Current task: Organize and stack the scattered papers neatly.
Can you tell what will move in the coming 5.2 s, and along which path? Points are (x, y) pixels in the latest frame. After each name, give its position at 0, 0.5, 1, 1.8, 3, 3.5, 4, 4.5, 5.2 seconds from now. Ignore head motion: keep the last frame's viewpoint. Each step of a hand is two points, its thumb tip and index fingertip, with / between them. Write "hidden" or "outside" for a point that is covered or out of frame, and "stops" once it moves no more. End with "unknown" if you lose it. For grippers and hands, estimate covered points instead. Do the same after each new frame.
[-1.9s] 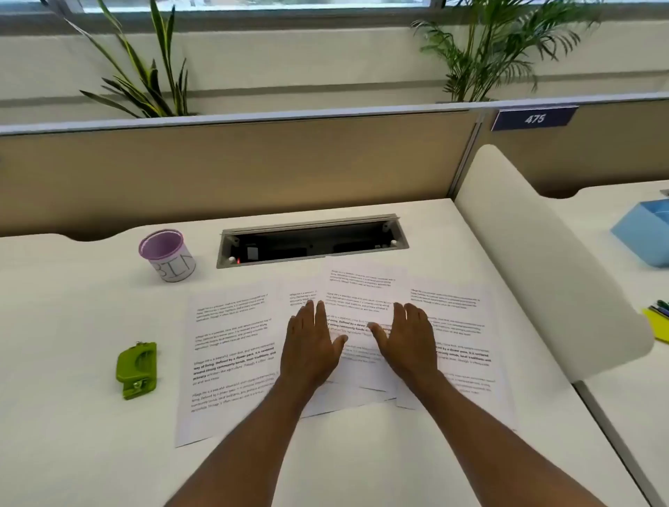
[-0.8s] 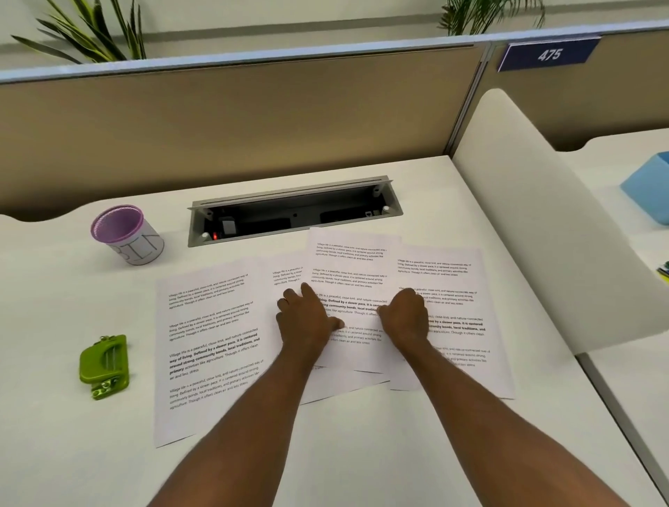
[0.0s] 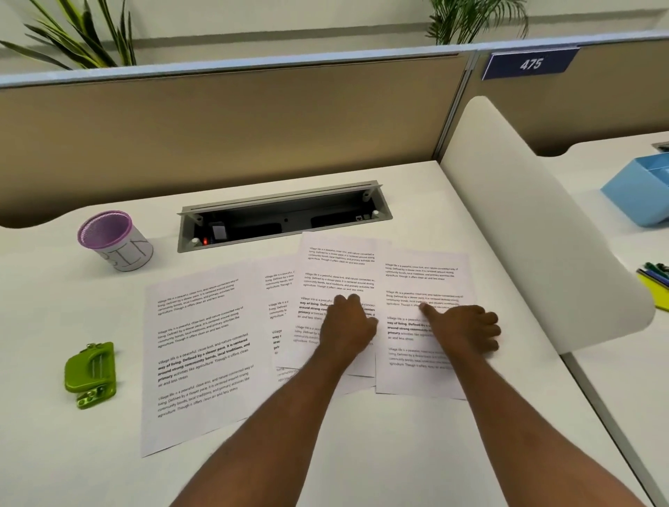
stack of printed white papers: (423, 319) (393, 312) (367, 281) (345, 304) (325, 321) (328, 311) (310, 264) (238, 330) (238, 342)
left hand: (374, 317)/(356, 302) (384, 305)/(353, 299) (349, 272)/(347, 279) (303, 298)/(288, 285) (290, 312)/(276, 309) (296, 297)/(278, 298) (268, 263)/(280, 264) (181, 326)/(180, 333) (182, 331)/(162, 331)
right hand: (423, 305)/(481, 321) (398, 290)/(418, 304) (373, 257)/(366, 260) (366, 296)/(381, 297) (349, 311)/(351, 307) (339, 303)/(344, 301) (321, 258)/(305, 239) (259, 326)/(263, 319) (244, 326)/(252, 314)

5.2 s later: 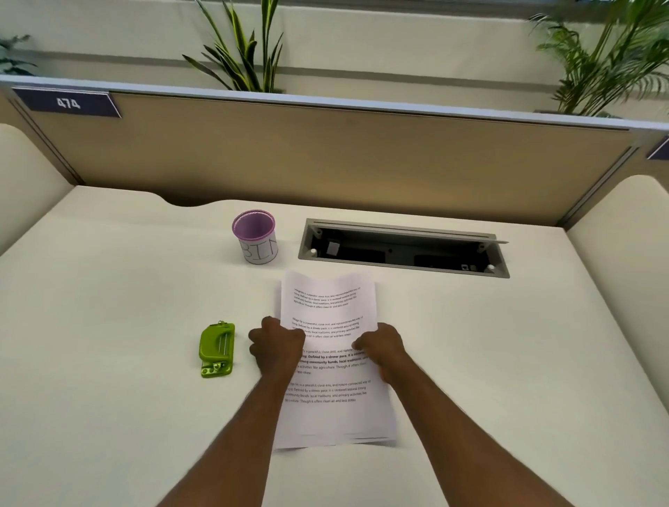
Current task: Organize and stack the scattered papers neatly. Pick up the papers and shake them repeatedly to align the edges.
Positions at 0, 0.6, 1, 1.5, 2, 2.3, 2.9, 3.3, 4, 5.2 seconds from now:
stack of printed white papers: (333, 358) (402, 231) (425, 289) (431, 278) (418, 283) (436, 285) (450, 256) (420, 303) (453, 283) (442, 296)
left hand: (296, 332)/(277, 327) (351, 247)/(359, 227) (388, 296)/(396, 291) (381, 301)/(385, 295) (384, 286)/(325, 245) (418, 238)/(431, 224) (372, 241)/(368, 237) (368, 322)/(359, 313) (378, 271)/(318, 224) (401, 299)/(402, 297)
right hand: (353, 345)/(358, 335) (436, 266)/(434, 242) (450, 312)/(451, 297) (452, 316)/(456, 301) (457, 311)/(451, 309) (482, 288)/(471, 298) (527, 284)/(519, 260) (468, 335)/(466, 323) (505, 297)/(506, 293) (472, 318)/(475, 309)

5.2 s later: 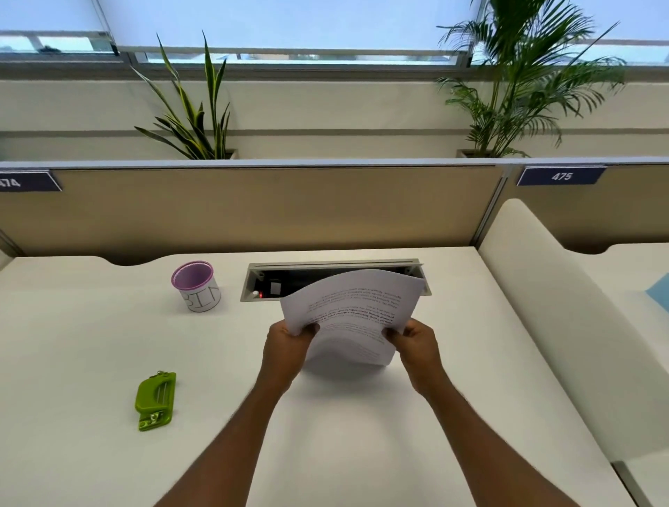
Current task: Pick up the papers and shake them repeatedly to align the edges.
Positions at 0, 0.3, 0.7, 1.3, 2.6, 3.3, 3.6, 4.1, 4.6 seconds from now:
stack of printed white papers: (352, 316) (353, 316) (356, 314) (344, 288) (362, 322) (363, 291) (364, 302) (360, 318) (356, 347)
left hand: (317, 323)/(318, 321) (316, 320)/(318, 320) (320, 272)/(262, 217) (281, 256)/(281, 252) (323, 298)/(278, 243) (322, 275)/(321, 274) (328, 301)/(329, 292) (323, 315)/(326, 313) (318, 332)/(319, 323)
right hand: (382, 332)/(380, 324) (384, 329)/(379, 323) (390, 300)/(385, 311) (429, 285)/(422, 278) (409, 281)/(402, 292) (420, 280)/(416, 273) (399, 311)/(397, 302) (393, 329)/(389, 324) (391, 332)/(382, 328)

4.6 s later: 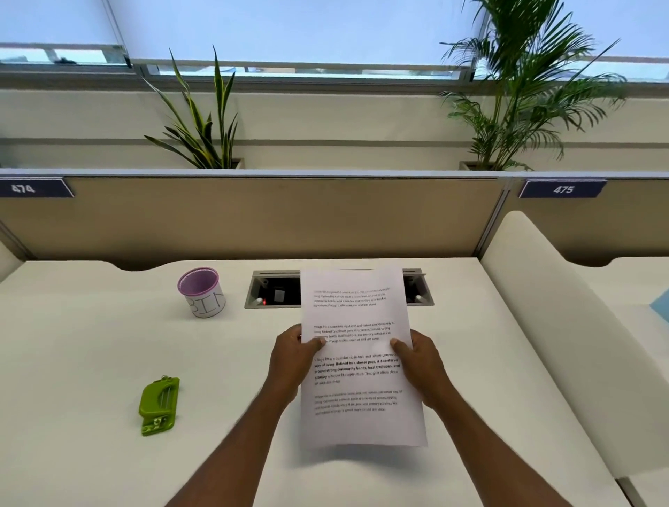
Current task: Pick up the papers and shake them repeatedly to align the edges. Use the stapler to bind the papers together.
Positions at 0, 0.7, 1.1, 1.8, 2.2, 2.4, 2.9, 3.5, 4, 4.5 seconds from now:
stack of printed white papers: (359, 355) (353, 377) (351, 377) (366, 377) (365, 380) (354, 388) (332, 395) (324, 394) stops
green hole punch: (159, 406) (162, 388) (163, 381) (269, 358) (273, 361) (273, 370) (272, 370) (275, 368) stops
left hand: (321, 339)/(322, 331) (164, 384)/(147, 391) (170, 384)/(159, 403) (273, 369)/(269, 374) (276, 368)/(269, 372) (257, 351)/(256, 371) (261, 348)/(262, 374) (261, 347)/(258, 370) (257, 360)/(260, 370) (257, 355)/(259, 370)
right hand: (394, 341)/(385, 337) (385, 366)/(379, 359) (382, 363)/(376, 355) (397, 366)/(392, 356) (394, 369)/(389, 362) (387, 373)/(379, 367) (366, 379)/(360, 373) (359, 377)/(353, 372) stops

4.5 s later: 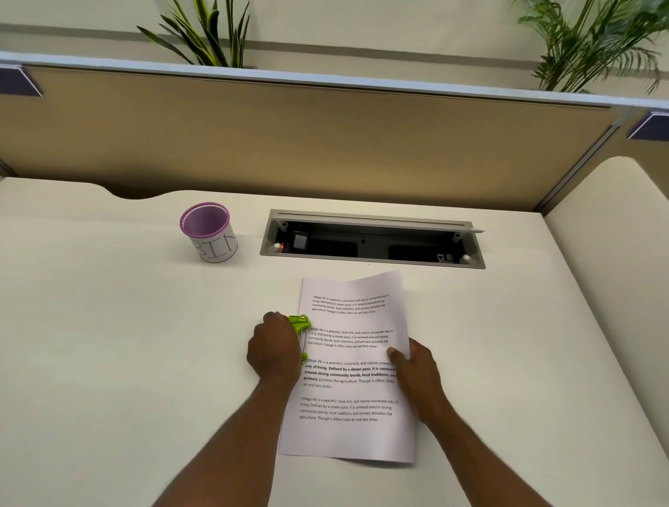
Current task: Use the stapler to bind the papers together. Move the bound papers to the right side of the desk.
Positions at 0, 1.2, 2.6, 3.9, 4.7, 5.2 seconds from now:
stack of printed white papers: (349, 365) (359, 359) (415, 350) (515, 346) stops
left hand: (275, 314)/(277, 330) (298, 299)/(286, 335) (322, 302)/(306, 302) (472, 325)/(459, 318) (345, 336)/(335, 329) (308, 330)/(291, 338)
right hand: (392, 350)/(384, 342) (396, 346)/(389, 339) (454, 344)/(447, 339) (558, 331)/(570, 330) (369, 353)/(381, 340) (334, 355)/(351, 346)

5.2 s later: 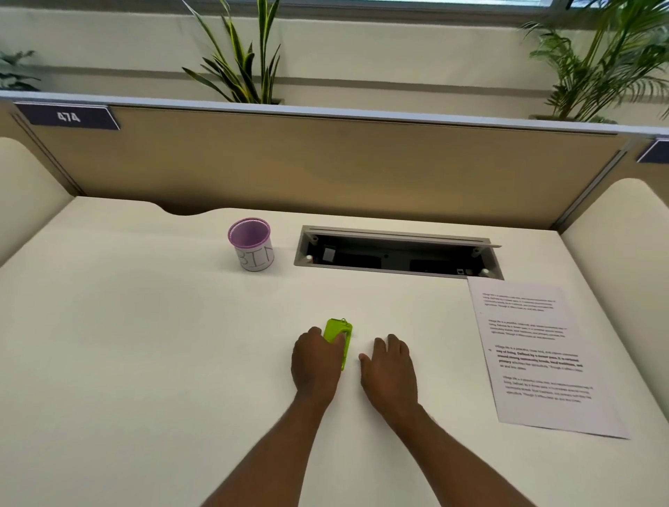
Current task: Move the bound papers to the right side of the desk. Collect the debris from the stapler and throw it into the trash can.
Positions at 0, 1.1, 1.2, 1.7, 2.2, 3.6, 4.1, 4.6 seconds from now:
green hole punch: (338, 338) (269, 335) (249, 335) (229, 335) stops
left hand: (341, 330)/(324, 339) (268, 327)/(260, 338) (247, 328)/(241, 339) (277, 332)/(271, 321) (327, 362)/(323, 347) (269, 287)/(274, 294) (233, 225)/(234, 229) (237, 226)/(241, 227)
right hand: (363, 356)/(378, 349) (372, 355)/(383, 346) (373, 354)/(383, 347) (362, 337)/(363, 330) (338, 325)/(338, 335) (333, 286)/(330, 297) (264, 219)/(261, 230) (257, 218)/(248, 225)

